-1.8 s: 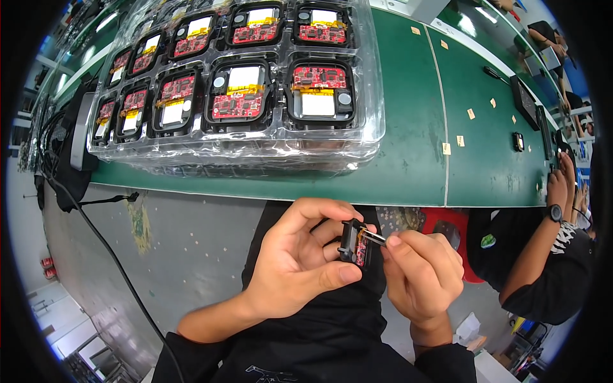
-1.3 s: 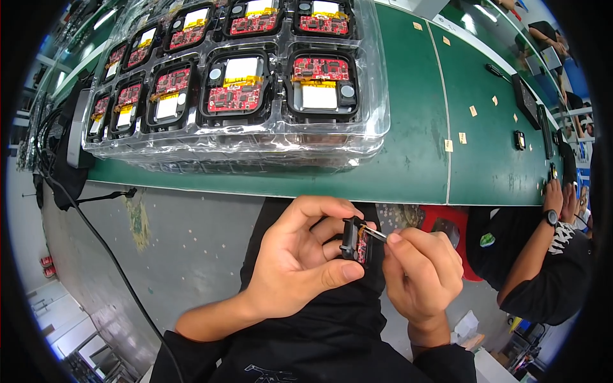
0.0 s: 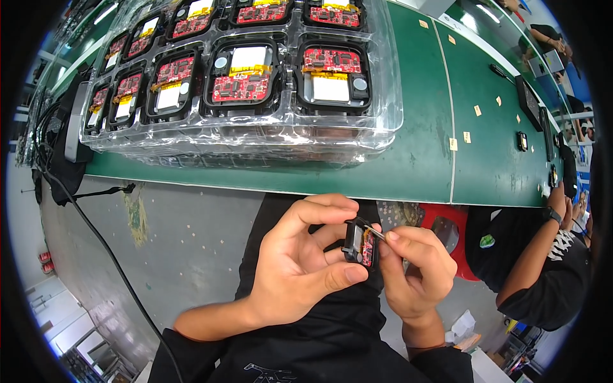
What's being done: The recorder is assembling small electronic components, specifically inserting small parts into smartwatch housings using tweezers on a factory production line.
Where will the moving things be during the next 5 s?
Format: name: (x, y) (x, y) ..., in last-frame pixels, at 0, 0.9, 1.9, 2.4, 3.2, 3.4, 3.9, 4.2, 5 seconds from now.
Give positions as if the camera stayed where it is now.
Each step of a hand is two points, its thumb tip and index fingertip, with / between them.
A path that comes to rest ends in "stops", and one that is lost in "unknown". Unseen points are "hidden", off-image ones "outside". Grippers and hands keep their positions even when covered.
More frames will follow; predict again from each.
metal tweezers: (377, 234) (379, 235) (451, 134) (485, 128) (431, 259) (395, 288) (361, 238) (360, 234) (363, 231)
black smartwatch housing with red circuit board: (360, 242) (366, 245) outside outside stops
black smartwatch housing with red circuit board: (522, 141) (522, 141) (522, 141) (522, 141) (404, 225) (355, 256) (336, 248) (332, 243) (339, 243)
left hand: (362, 276)/(342, 209) (367, 284)/(347, 215) outside outside (366, 263)/(366, 229) (340, 275)/(340, 222) (338, 286)/(330, 208) (335, 282)/(329, 208) (342, 277)/(328, 208)
right hand: (379, 242)/(391, 236) (381, 242)/(391, 237) (453, 150)/(455, 140) (483, 145)/(490, 132) (393, 249)/(428, 199) (345, 289)/(379, 234) (366, 244)/(376, 232) (373, 241)/(379, 231) (369, 238)/(374, 228)

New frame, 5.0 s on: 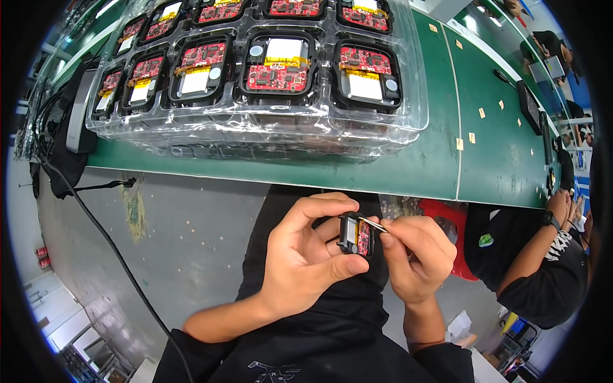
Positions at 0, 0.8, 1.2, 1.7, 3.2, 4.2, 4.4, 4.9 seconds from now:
metal tweezers: (375, 225) (382, 225) (384, 227) (473, 124) (470, 123) hidden hidden (450, 259)
black smartwatch housing with red circuit board: (356, 236) (365, 234) (360, 239) outside outside stops
black smartwatch housing with red circuit board: hidden hidden hidden hidden hidden (522, 152) (501, 151) (407, 238)
left hand: (361, 268)/(344, 201) (373, 267)/(354, 200) (365, 284)/(349, 207) outside (450, 201)/(471, 189) (452, 181)/(466, 161) (453, 182)/(466, 161) (410, 278)/(405, 199)
right hand: (381, 232)/(387, 222) (386, 230)/(393, 220) (396, 228)/(404, 216) (477, 131)/(472, 124) (476, 131)/(462, 128) (516, 152)/(527, 150) (497, 158)/(506, 147) (397, 275)/(437, 222)

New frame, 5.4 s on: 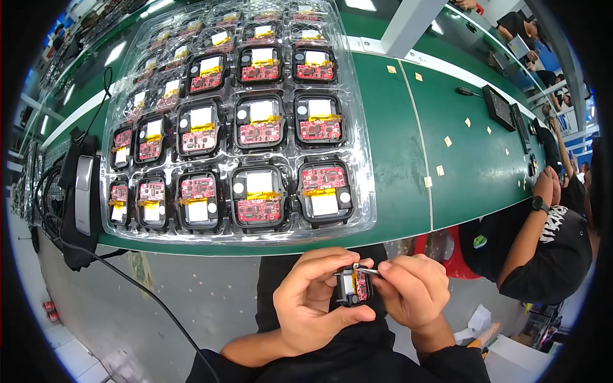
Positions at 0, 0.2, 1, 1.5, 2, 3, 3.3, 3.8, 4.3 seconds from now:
metal tweezers: (371, 271) (369, 270) (364, 268) (434, 180) (428, 172) (425, 175) stops
black smartwatch housing with red circuit board: (353, 285) (354, 285) (351, 282) (212, 259) (161, 85) (165, 82) stops
left hand: (373, 318)/(348, 257) (373, 315)/(349, 256) (370, 312)/(346, 253) (282, 347)/(196, 175) (155, 74)/(156, 58) (181, 128)/(185, 98) (210, 150)/(207, 128) (208, 145)/(206, 123) (204, 147)/(209, 129)
right hand: (371, 275)/(382, 262) (371, 272)/(381, 263) (373, 269)/(377, 264) (434, 192)/(434, 182) (431, 179)/(426, 170) (427, 181)/(422, 172) stops

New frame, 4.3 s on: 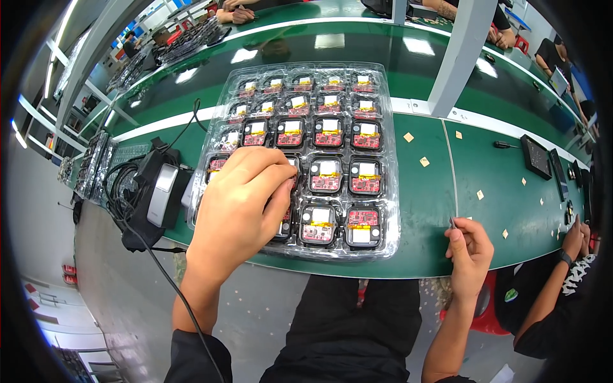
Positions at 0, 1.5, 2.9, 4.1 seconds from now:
metal tweezers: (452, 223) (449, 228) (439, 236) (436, 251)
left hand: (284, 183)/(289, 171) (282, 184)/(288, 168) (432, 258)/(434, 230) (434, 257)/(429, 253)
right hand: (454, 229)/(452, 222) (449, 230)/(446, 222) (445, 240)/(441, 236) (441, 250)/(438, 254)

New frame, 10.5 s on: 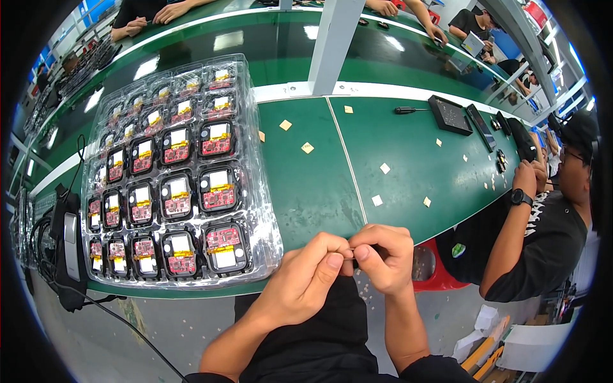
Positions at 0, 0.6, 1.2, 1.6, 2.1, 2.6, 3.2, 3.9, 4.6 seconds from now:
metal tweezers: (351, 250) (352, 249) (350, 249) (350, 249) hidden hidden (375, 281) (331, 302) (329, 299)
black smartwatch housing with red circuit board: hidden hidden hidden (450, 164) (450, 164) (385, 216) (323, 315) (318, 320) hidden
left hand: (341, 255)/(346, 255) (342, 256)/(347, 254) (343, 259)/(345, 251) (342, 262)/(344, 252) (343, 259)/(346, 233) (350, 264)/(346, 237) (333, 340)/(312, 289) (327, 341)/(307, 293) unknown
right hand: (351, 247)/(350, 248) (352, 247)/(351, 248) (352, 247)/(351, 247) (353, 246)/(351, 246) (425, 181)/(437, 171) (381, 236)/(400, 217) (336, 319)/(368, 277) (340, 304)/(341, 299) (341, 301)/(342, 296)

